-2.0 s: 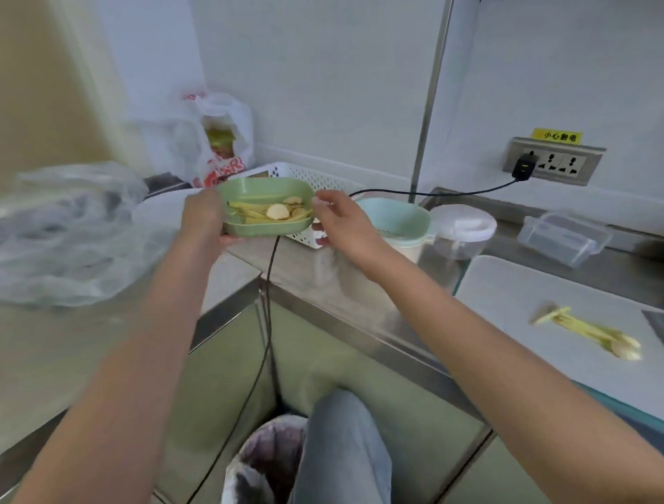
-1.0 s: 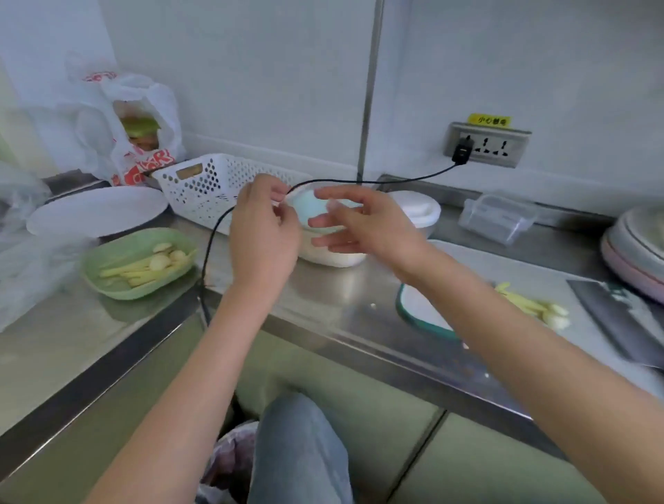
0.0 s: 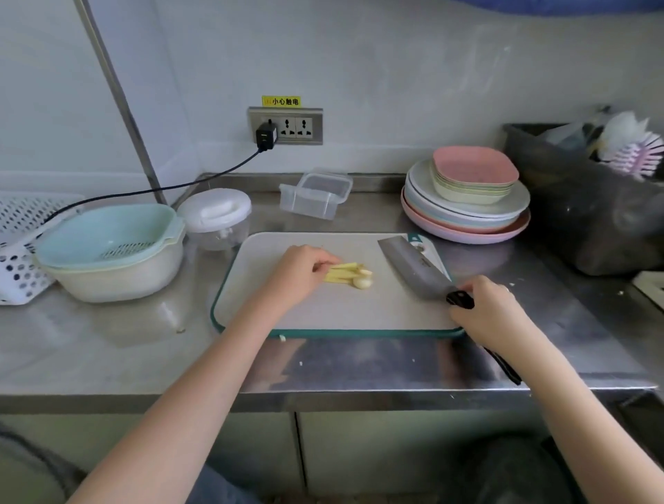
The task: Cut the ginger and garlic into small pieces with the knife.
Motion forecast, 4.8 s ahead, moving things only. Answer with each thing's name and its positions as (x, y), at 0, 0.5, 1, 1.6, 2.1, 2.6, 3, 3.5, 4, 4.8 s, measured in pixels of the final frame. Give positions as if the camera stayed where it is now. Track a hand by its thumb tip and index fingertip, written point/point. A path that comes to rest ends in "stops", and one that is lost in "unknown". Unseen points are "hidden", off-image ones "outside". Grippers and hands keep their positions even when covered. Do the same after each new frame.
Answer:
cleaver with black handle: (436, 286) (449, 268) (460, 267) (383, 264) (344, 271) (341, 273) (341, 269) (438, 243) (447, 271) (455, 279)
bunch of yellow ginger strips: (341, 273) (363, 272) (326, 273) (352, 272) (335, 274) (336, 275) (335, 277) (361, 271) (367, 271) (351, 268)
peeled garlic clove: (364, 272) (364, 272) (364, 272) (364, 272) (364, 272) (364, 272) (364, 272) (364, 272) (381, 270) (393, 291)
left hand: (324, 267)/(338, 259) (377, 283)/(372, 267) (406, 267)/(408, 256) (333, 281)/(334, 267) (333, 276)/(330, 270) (333, 275)/(331, 277) (332, 277)/(331, 278) (332, 271)/(325, 269) (380, 274)/(380, 267) (354, 262)/(354, 257)
right hand: (451, 310)/(458, 295) (459, 289)/(470, 270) (467, 295)/(472, 285) (384, 260)/(394, 277) (358, 272)/(367, 277) (360, 270)/(363, 277) (360, 268)/(362, 276) (443, 246)/(443, 257) (452, 275)/(455, 291) (459, 282)/(464, 299)

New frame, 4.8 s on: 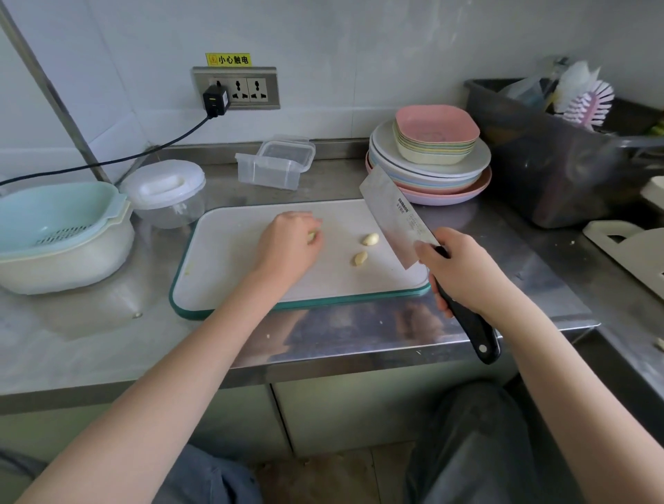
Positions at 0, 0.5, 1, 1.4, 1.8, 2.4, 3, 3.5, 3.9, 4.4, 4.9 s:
cleaver with black handle: (415, 239) (392, 248) (384, 250) (396, 240) (382, 253) (431, 203) (397, 235) (407, 220) (428, 222) (403, 240) (398, 238)
bunch of yellow ginger strips: (312, 237) (286, 242) (286, 242) (286, 242) (286, 242) (286, 242) (286, 242) (286, 242) (286, 242) (286, 242) (293, 246)
peeled garlic clove: (370, 239) (370, 239) (370, 239) (370, 239) (372, 238) (374, 236) (365, 236) (365, 236) (365, 236) (365, 236) (314, 245)
left hand: (318, 232)/(318, 227) (355, 264)/(349, 253) (355, 259)/(355, 260) (346, 257)/(347, 265) (333, 252)/(337, 258) (379, 235)/(377, 231) (302, 217)/(311, 212) (330, 221)/(336, 215) (380, 242)/(376, 249) (274, 218)/(273, 213) (261, 204)/(261, 202)
right hand: (420, 242)/(426, 259) (397, 252)/(406, 269) (390, 253)/(400, 264) (406, 244)/(409, 260) (392, 260)/(397, 271) (439, 212)/(440, 225) (408, 241)/(411, 253) (418, 226)/(423, 240) (444, 231)/(442, 243) (412, 244)/(426, 238) (335, 236)/(327, 217)

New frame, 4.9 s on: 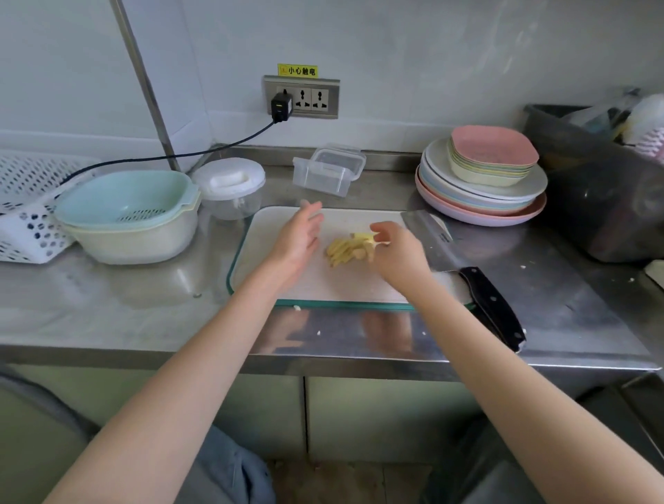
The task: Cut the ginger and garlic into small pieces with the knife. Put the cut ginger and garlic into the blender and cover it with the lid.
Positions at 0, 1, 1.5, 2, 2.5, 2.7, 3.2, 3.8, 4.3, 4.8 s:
clear chopper bowl with blade: (231, 205) (228, 203) (238, 188) (299, 208) (275, 190) (286, 188) (306, 193) (291, 191) (564, 198) hidden
white chopper lid with pull cord: (228, 178) (222, 177) (225, 158) (264, 169) (373, 157) (363, 203) (372, 210) stops
peeled garlic clove: (362, 250) hidden hidden (362, 268) stops
left hand: (317, 206)/(314, 204) (230, 229)/(233, 217) (211, 229)/(207, 224) (277, 168)/(271, 170) (231, 169)/(289, 177) (243, 171)/(303, 177) (264, 180)/(296, 177) (290, 197)/(277, 171) (581, 185)/(534, 187) outside
right hand: (383, 244)/(376, 225) (229, 198)/(230, 158) (216, 165)/(235, 148) (273, 167)/(285, 164) (352, 164)/(375, 128) (346, 226)/(362, 184) (296, 187)/(319, 145) (285, 188)/(305, 173) (570, 191)/(567, 204) unknown

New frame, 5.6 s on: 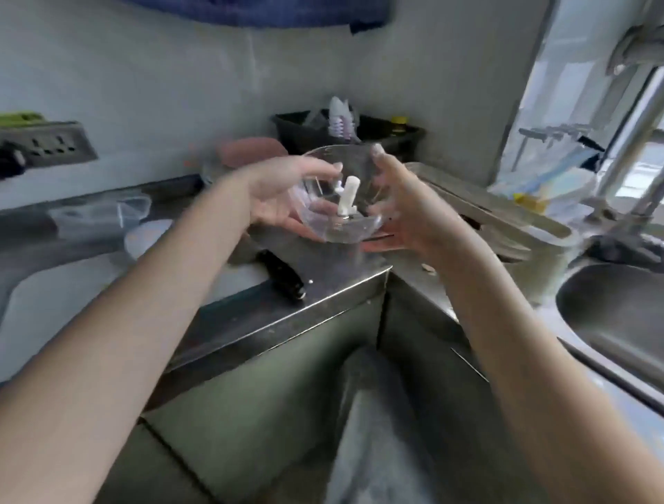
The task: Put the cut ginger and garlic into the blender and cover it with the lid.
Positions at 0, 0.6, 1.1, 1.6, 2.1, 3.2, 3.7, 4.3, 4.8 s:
cleaver with black handle: (257, 256) (257, 256) (245, 255) (240, 270) (184, 292) (48, 248) (195, 230) (228, 257) (230, 265)
clear chopper bowl with blade: (343, 195) (14, 295) stops
bunch of yellow ginger strips: hidden (125, 277) (140, 268) (168, 270) (153, 254) hidden outside stops
left hand: (339, 172)/(342, 184) outside/(11, 282) (105, 245)/(116, 226) (151, 257)/(142, 260) (173, 259)/(161, 245) outside/(18, 262) (123, 252)/(132, 254) (147, 278)/(155, 280) (50, 242)/(64, 235)
right hand: (366, 149)/(361, 181) (154, 268)/(157, 255) (238, 266)/(259, 251) (239, 276)/(250, 263) (181, 302)/(191, 291) (56, 261)/(75, 244) (199, 242)/(215, 228) (232, 267)/(248, 254) (235, 275)/(250, 261)

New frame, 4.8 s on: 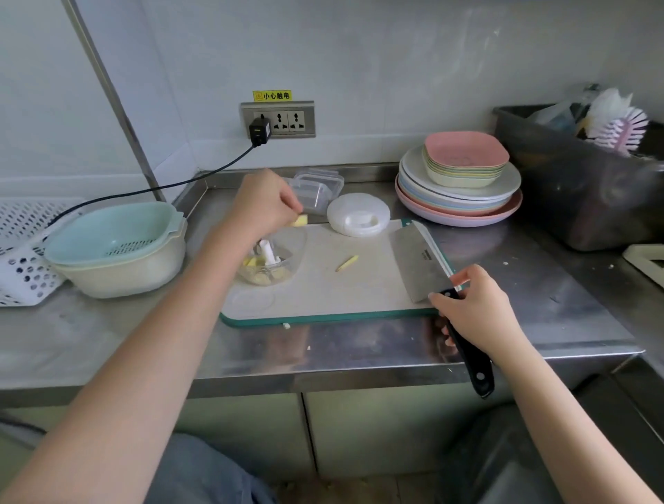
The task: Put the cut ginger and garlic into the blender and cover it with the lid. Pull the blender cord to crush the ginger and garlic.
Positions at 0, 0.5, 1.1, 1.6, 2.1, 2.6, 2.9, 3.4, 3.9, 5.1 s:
cleaver with black handle: (434, 281) (405, 267) stops
clear chopper bowl with blade: (269, 257) (266, 252) (274, 252) (273, 250) (281, 252) (289, 255) (293, 272) (293, 274) (297, 263) (299, 233)
white chopper lid with pull cord: (358, 214) (358, 214) (358, 214) (358, 214) (355, 215) (368, 172) (284, 235) (280, 241) (288, 212) (302, 193)
bunch of yellow ginger strips: (257, 265) (257, 265) (257, 265) (257, 265) (257, 265) (257, 265) (257, 265) (257, 265) (257, 265) (280, 238)
left hand: (291, 212)/(300, 208) (240, 232)/(235, 213) (242, 228)/(257, 215) (244, 233)/(263, 218) (263, 236)/(269, 213) (254, 228)/(268, 214) (240, 241)/(246, 222) (241, 238)/(251, 228) (264, 246)/(271, 233) (258, 187)/(316, 196)
right hand: (432, 292)/(451, 280) (396, 251)/(402, 244) (337, 258)/(332, 255) (317, 202)/(312, 201) (322, 220)/(337, 186) (323, 165)/(345, 134) (254, 264)/(236, 202) (249, 273)/(235, 215) (251, 244)/(243, 183) (265, 223)/(256, 156)

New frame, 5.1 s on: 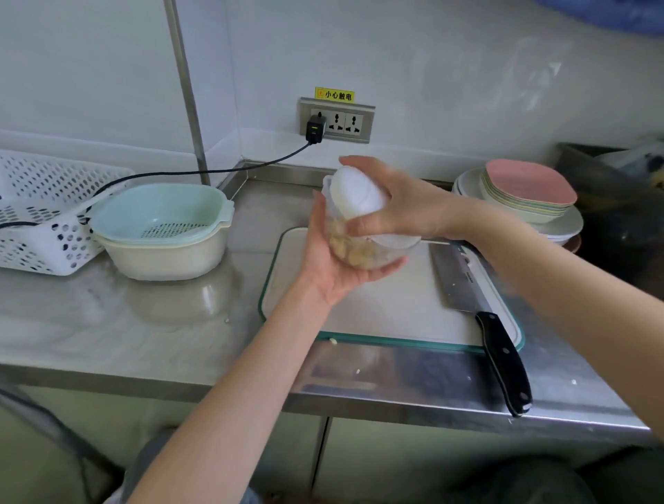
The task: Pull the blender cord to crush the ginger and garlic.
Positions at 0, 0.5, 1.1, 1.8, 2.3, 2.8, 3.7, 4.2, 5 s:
clear chopper bowl with blade: (366, 245) (364, 264) (357, 253) (379, 253) (386, 301) (386, 301) (383, 306) (381, 312) (360, 295)
white chopper lid with pull cord: (366, 202) (358, 223) (352, 213) (389, 218) (396, 265) (385, 274) (390, 284) (388, 283) (374, 269)
bunch of yellow ginger strips: (353, 249) (345, 262) (346, 258) (374, 254) (400, 326) stops
left hand: (330, 189)/(384, 208) (334, 201)/(382, 225) (328, 201)/(380, 218) (323, 212)/(355, 210) (421, 215)/(415, 194) (428, 258)/(429, 241) (440, 266)/(414, 266) (448, 276)/(417, 262) (419, 257)/(405, 249)
right hand: (339, 231)/(336, 157) (340, 255)/(324, 192) (327, 231)/(320, 184) (361, 234)/(355, 168) (417, 292)/(409, 271) (427, 296)/(431, 262) (514, 377)/(550, 378) (473, 310)/(527, 336) (388, 283)/(414, 316)

